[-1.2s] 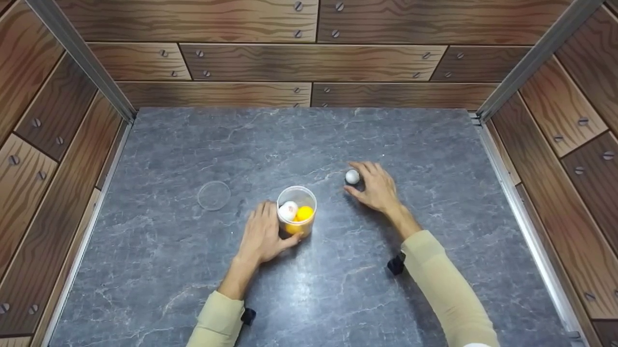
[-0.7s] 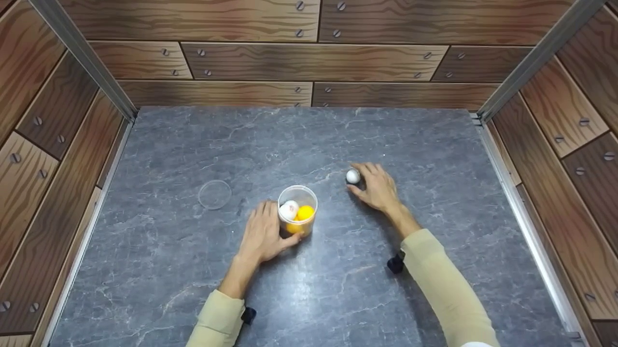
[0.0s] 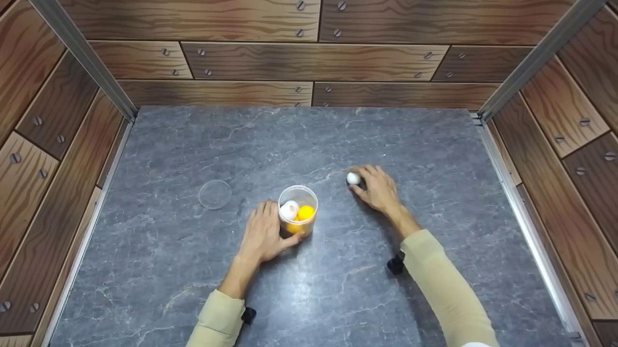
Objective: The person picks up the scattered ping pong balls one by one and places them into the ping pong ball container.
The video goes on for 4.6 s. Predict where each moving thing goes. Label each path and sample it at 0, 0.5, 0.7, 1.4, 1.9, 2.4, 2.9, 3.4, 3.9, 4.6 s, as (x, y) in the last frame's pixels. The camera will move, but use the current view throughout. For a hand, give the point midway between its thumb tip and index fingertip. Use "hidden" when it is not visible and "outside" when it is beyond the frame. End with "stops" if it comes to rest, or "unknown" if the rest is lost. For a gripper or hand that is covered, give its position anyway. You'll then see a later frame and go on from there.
white ping pong ball: (353, 178) (354, 179) (354, 179) (352, 177) (351, 176) (343, 175) (337, 175) (331, 178) (321, 182) (308, 191)
right hand: (358, 182) (359, 183) (359, 183) (358, 183) (357, 181) (349, 182) (344, 181) (337, 183) (328, 188) (315, 197)

